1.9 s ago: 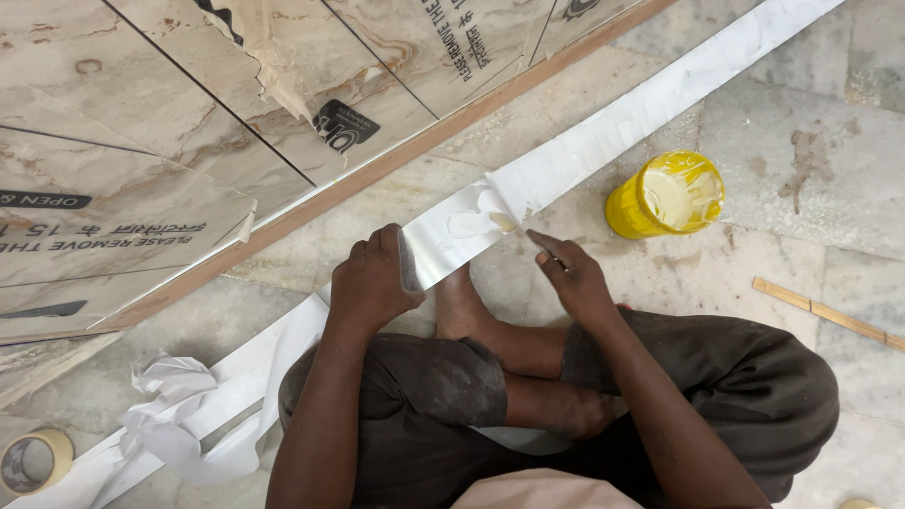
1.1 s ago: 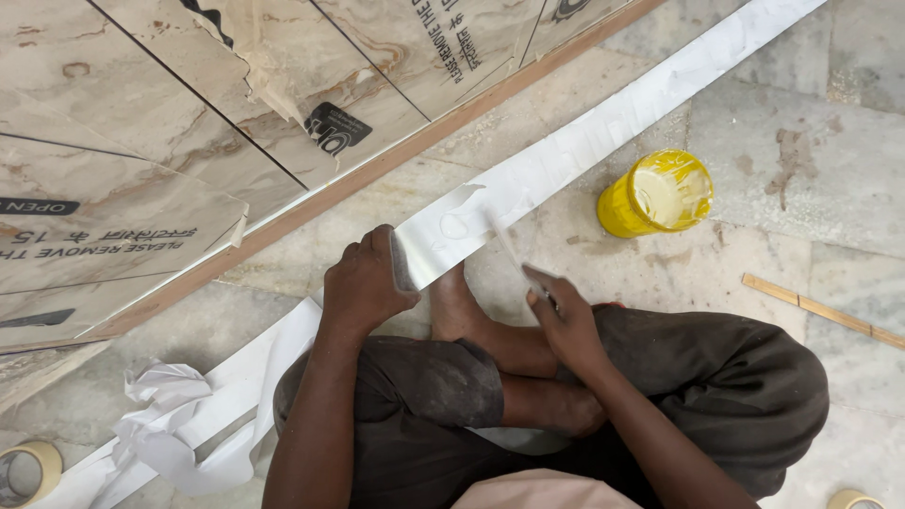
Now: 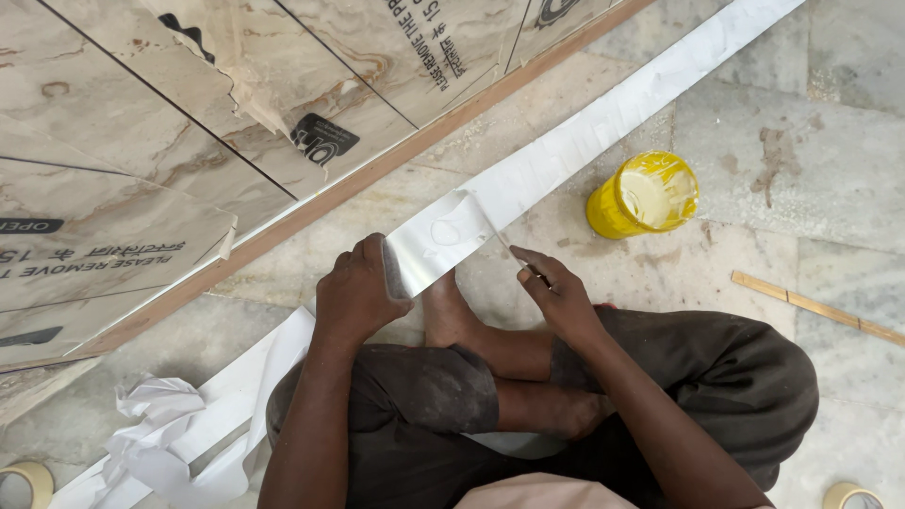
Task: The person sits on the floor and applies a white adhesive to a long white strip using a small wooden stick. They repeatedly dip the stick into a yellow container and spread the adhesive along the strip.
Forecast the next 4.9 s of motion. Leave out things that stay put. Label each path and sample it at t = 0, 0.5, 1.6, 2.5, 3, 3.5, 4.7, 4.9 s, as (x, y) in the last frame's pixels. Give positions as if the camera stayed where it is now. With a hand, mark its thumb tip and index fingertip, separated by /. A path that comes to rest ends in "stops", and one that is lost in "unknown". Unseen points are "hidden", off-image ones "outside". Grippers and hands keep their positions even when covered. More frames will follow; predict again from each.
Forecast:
small wooden spreading stick: (509, 247) (583, 191) (522, 246) (463, 279) (481, 243) (500, 222) (486, 264) (447, 285)
long white strip: (467, 219) (470, 219) (461, 220) (451, 224) (452, 224) (453, 224) (448, 228) (443, 228)
left hand: (408, 306)/(376, 242) (410, 306)/(376, 241) (404, 306)/(377, 248) (395, 299)/(372, 251) (396, 299)/(371, 252) (394, 300)/(367, 250) (395, 316)/(360, 248) (393, 313)/(357, 253)
right hand: (524, 275)/(521, 249) (580, 213)/(584, 198) (531, 280)/(527, 251) (485, 309)/(476, 281) (498, 273)/(489, 243) (518, 255)/(510, 231) (498, 293)/(494, 266) (468, 314)/(458, 284)

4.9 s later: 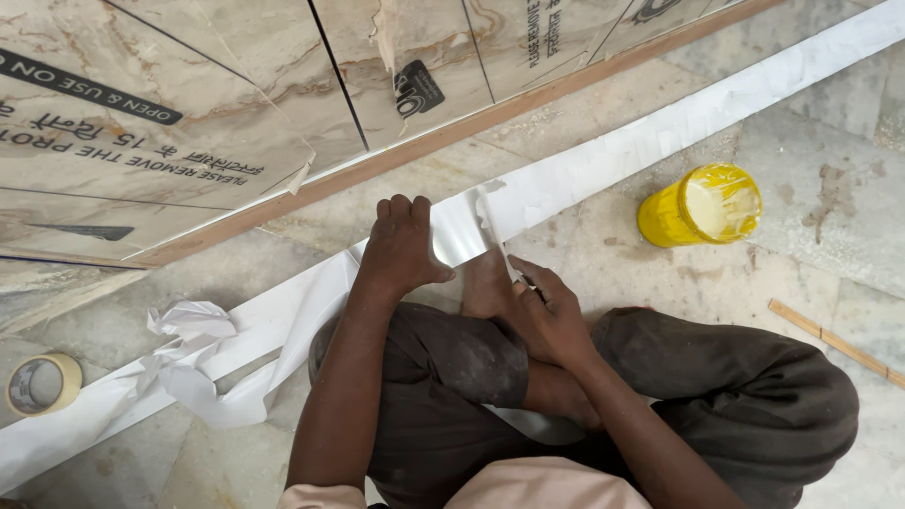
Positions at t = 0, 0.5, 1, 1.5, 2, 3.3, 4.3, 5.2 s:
small wooden spreading stick: (506, 259) (515, 230) (549, 222) (588, 210) (551, 271) (535, 238) (539, 235) (585, 220)
right hand: (523, 289)/(516, 260) (530, 263)/(523, 231) (556, 252)/(554, 227) (587, 247)/(587, 224) (571, 305)/(567, 275) (537, 281)/(541, 245) (562, 276)/(552, 237) (594, 259)/(592, 229)

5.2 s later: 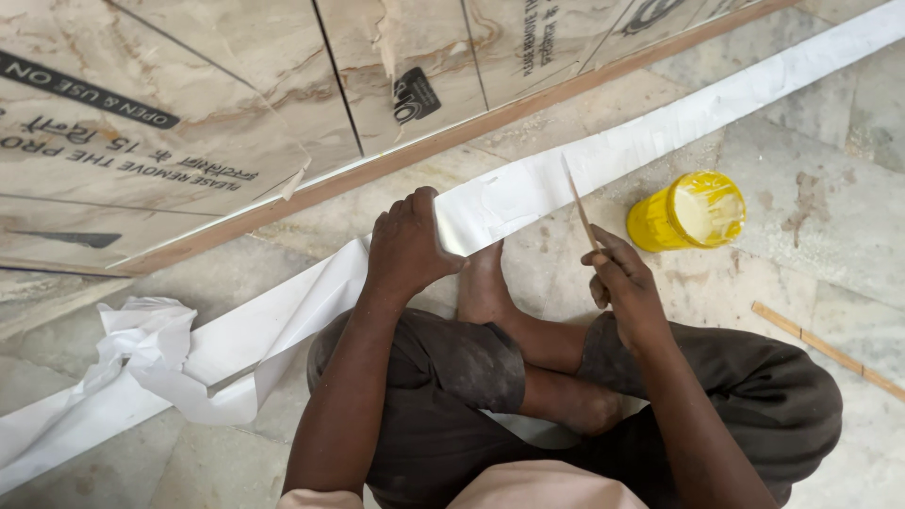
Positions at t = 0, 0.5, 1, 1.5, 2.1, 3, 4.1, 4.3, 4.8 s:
small wooden spreading stick: (585, 219) (495, 241) (528, 282) (545, 241) (671, 246) (733, 234) (718, 261) (714, 267) (718, 276)
long white strip: (512, 197) (511, 196) (513, 196) (513, 197) (543, 195) (496, 204) stops
yellow adhesive container: (687, 212) (687, 212) (687, 212) (687, 212) (687, 212) (687, 212) (724, 232) stops
left hand: (460, 264)/(430, 199) (469, 260)/(438, 200) (471, 261)/(439, 197) (472, 259)/(442, 196) (500, 254)/(475, 191) (644, 232)/(625, 191) (714, 263)/(710, 233) (711, 267)/(708, 237) (707, 259)/(696, 228)
right hand: (596, 257)/(592, 228) (523, 278)/(511, 248) (550, 321)/(543, 284) (555, 285)/(551, 255) (671, 287)/(669, 258) (760, 243)/(754, 245) (728, 260)/(718, 259) (721, 266)/(708, 265) (740, 281)/(721, 280)

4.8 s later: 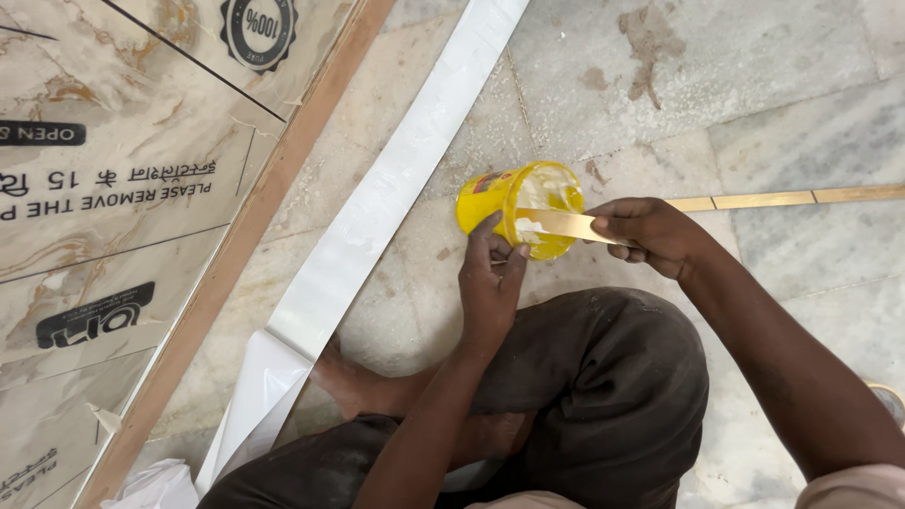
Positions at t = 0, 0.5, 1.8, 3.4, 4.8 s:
small wooden spreading stick: (577, 226) (557, 212) (552, 197) (362, 313) (360, 316)
yellow adhesive container: (520, 209) (469, 201) (458, 205) stops
crumpled white backing film: (170, 484) (170, 484) (170, 484) outside outside
left hand: (522, 249)/(498, 216) (431, 231)/(428, 210) (318, 347)/(334, 332) (137, 473)/(141, 453) outside
right hand: (598, 224)/(587, 224) (617, 208)/(592, 217) (601, 209)/(571, 204) (401, 344)/(372, 321) (399, 343)/(372, 321)

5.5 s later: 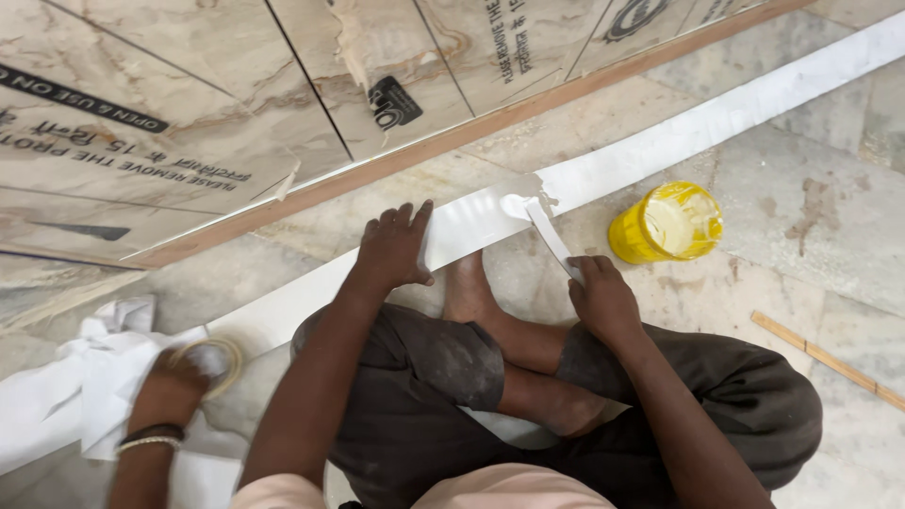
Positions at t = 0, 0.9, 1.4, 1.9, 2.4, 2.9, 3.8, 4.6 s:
small wooden spreading stick: (557, 246) (532, 230) (554, 208) (551, 199) (566, 216) (577, 223) (540, 254) (551, 199)
left hand: (430, 287)/(427, 202) (432, 269)/(426, 207) (439, 275)/(430, 214) (440, 276)/(431, 210) (443, 271)/(435, 210) (445, 272)/(436, 208) (446, 265)/(438, 203) (449, 264)/(443, 199)
right hand: (571, 283)/(571, 260) (534, 255)/(535, 234) (556, 235)/(558, 215) (559, 223)/(559, 204) (561, 241)/(568, 221) (581, 245)/(580, 225) (545, 284)/(545, 263) (558, 228)/(558, 208)

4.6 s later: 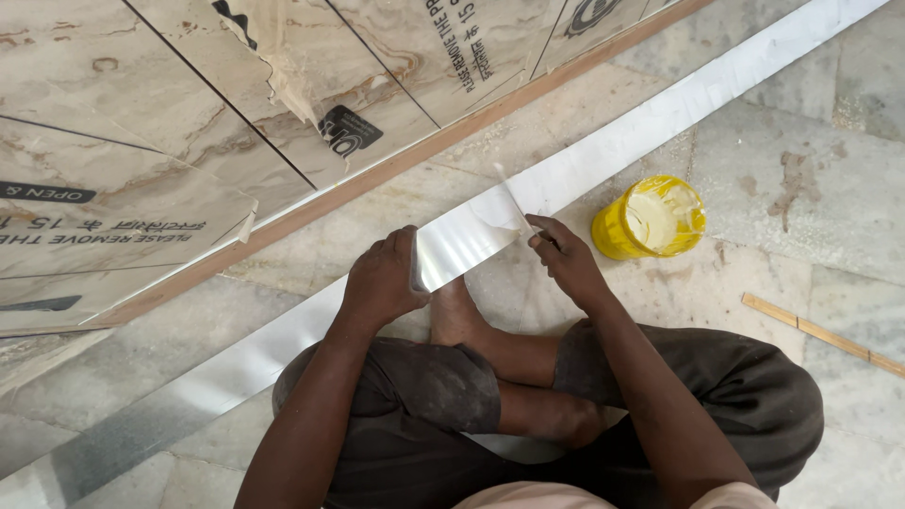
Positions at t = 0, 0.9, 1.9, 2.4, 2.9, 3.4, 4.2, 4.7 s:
small wooden spreading stick: (525, 215) (538, 235) (521, 287) (497, 244) (550, 248) (485, 254) (506, 255) (533, 314)
right hand: (535, 245)/(532, 222) (548, 267)/(543, 242) (533, 315)/(529, 285) (520, 276)/(503, 245) (553, 282)/(559, 255) (492, 286)/(493, 258) (526, 280)/(511, 258) (553, 328)/(534, 317)

